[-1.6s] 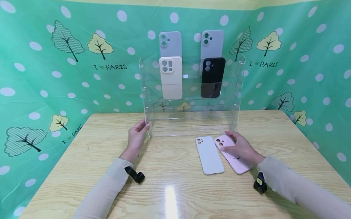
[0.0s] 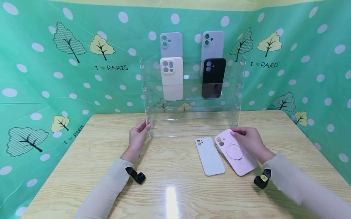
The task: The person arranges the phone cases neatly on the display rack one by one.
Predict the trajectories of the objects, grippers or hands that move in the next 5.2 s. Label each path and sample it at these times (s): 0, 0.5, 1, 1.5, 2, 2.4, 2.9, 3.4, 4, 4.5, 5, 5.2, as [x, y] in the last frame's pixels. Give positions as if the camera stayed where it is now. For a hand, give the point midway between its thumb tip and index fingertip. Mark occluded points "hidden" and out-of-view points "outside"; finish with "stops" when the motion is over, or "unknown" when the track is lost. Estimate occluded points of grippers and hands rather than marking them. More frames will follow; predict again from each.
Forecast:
pink phone case with ring stand: [235, 152] [231, 143] [215, 128] [194, 104] [182, 85] [181, 84] [174, 93] [171, 97] [171, 102] stops
right hand: [231, 131] [230, 123] [218, 108] [202, 84] [192, 68] [191, 68] [182, 78] [177, 83] [176, 87] [178, 88] stops

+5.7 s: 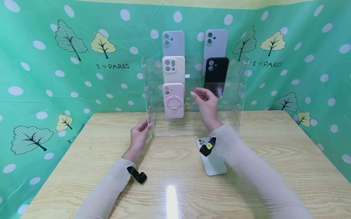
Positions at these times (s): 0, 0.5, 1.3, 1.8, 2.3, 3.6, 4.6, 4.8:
plain white phone case: [212, 156] [212, 156] [212, 156] [212, 156] [211, 157] [208, 155] [219, 126] [221, 115]
right hand: [192, 90] [207, 108] [210, 135] [206, 139] [203, 144] [204, 134] [220, 106] [225, 96]

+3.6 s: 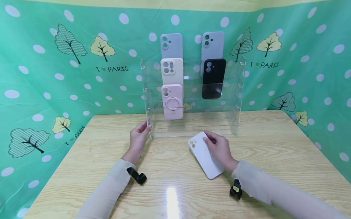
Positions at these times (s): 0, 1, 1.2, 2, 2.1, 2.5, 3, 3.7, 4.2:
plain white phone case: [207, 155] [216, 126] [218, 115] [220, 82] [218, 83] [218, 91] [216, 98] [214, 100] [214, 100]
right hand: [203, 135] [218, 107] [223, 96] [231, 65] [230, 65] [228, 74] [226, 80] [224, 85] [224, 85]

